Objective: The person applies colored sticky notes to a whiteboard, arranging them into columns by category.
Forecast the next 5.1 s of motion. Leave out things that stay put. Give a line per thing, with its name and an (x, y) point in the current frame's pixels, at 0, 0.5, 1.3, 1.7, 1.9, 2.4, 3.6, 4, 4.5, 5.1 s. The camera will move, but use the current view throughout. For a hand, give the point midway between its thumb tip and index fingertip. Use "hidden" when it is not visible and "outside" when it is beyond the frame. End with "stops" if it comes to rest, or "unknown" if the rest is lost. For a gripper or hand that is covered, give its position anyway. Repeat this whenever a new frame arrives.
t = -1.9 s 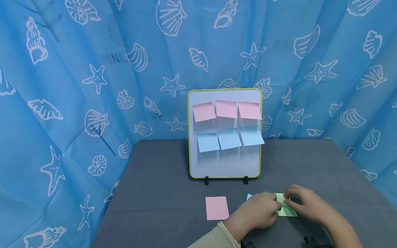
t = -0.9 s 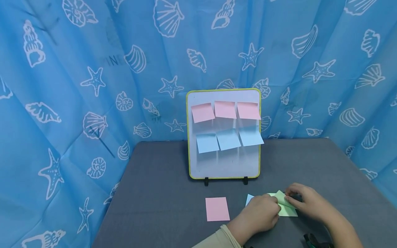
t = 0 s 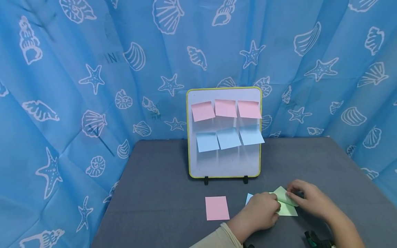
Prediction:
green sticky note: (283, 196) (284, 192) (304, 177) (294, 171) (286, 167) (265, 160) (210, 156) stops
left hand: (282, 213) (283, 213) (283, 213) (283, 211) (278, 201) (240, 173) (203, 157) (199, 153) (198, 152) (202, 156)
right hand: (289, 193) (292, 190) (313, 176) (305, 172) (298, 167) (276, 162) (221, 160) (216, 160) stops

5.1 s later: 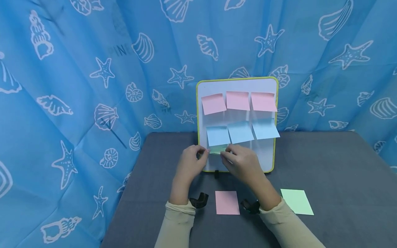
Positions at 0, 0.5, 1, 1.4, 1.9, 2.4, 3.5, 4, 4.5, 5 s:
left hand: (212, 151) (211, 149) (213, 150) (216, 152) (216, 152) (216, 154) (215, 156) (215, 156) (218, 156) (238, 166)
right hand: (226, 155) (227, 152) (224, 157) (224, 161) (223, 163) (221, 160) (221, 159) (232, 158) (238, 160) (256, 174)

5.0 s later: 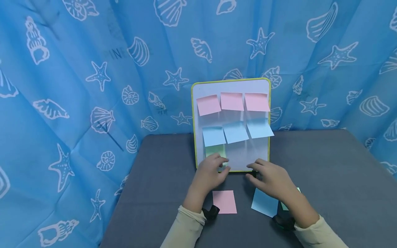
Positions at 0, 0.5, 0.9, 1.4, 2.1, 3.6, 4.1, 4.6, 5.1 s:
green sticky note: (285, 205) (285, 205) (285, 205) (285, 205) (293, 199) (292, 200) (295, 200) (292, 200) (292, 199)
left hand: (233, 165) (274, 192) (294, 208) (295, 211) (293, 207) (290, 203) (296, 213) stops
right hand: (252, 173) (284, 196) (295, 204) (296, 205) (299, 208) (296, 207) (299, 200) stops

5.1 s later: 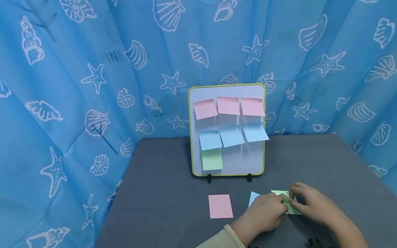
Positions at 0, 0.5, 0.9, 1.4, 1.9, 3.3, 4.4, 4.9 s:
green sticky note: (288, 201) (287, 201) (287, 201) (288, 200) (288, 195) (296, 183) (281, 170) (264, 162)
left hand: (288, 214) (290, 216) (291, 214) (288, 212) (289, 211) (289, 211) (286, 208) (259, 179)
right hand: (293, 201) (292, 201) (292, 201) (293, 200) (295, 194) (309, 181) (293, 171) (275, 166)

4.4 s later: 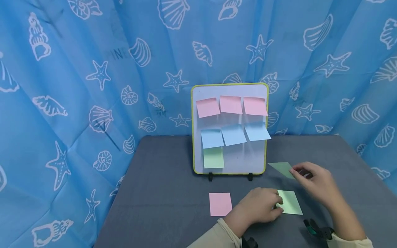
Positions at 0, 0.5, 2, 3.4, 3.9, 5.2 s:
green sticky note: (283, 169) (265, 162) (234, 148) (234, 150) (232, 153) (232, 156)
left hand: (287, 208) (260, 178) (229, 154) (226, 153) (226, 154) (230, 155)
right hand: (294, 171) (277, 166) (245, 155) (242, 159) (241, 162) (238, 167)

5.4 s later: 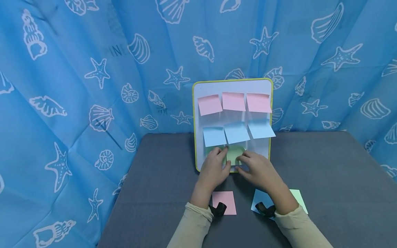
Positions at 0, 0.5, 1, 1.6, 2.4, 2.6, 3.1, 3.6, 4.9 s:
left hand: (233, 154) (233, 153) (232, 153) (233, 154) (232, 154) (232, 154) (232, 153) (232, 153) (261, 170)
right hand: (240, 165) (241, 164) (241, 164) (240, 164) (236, 158) (236, 158) (241, 158) (250, 158) (293, 199)

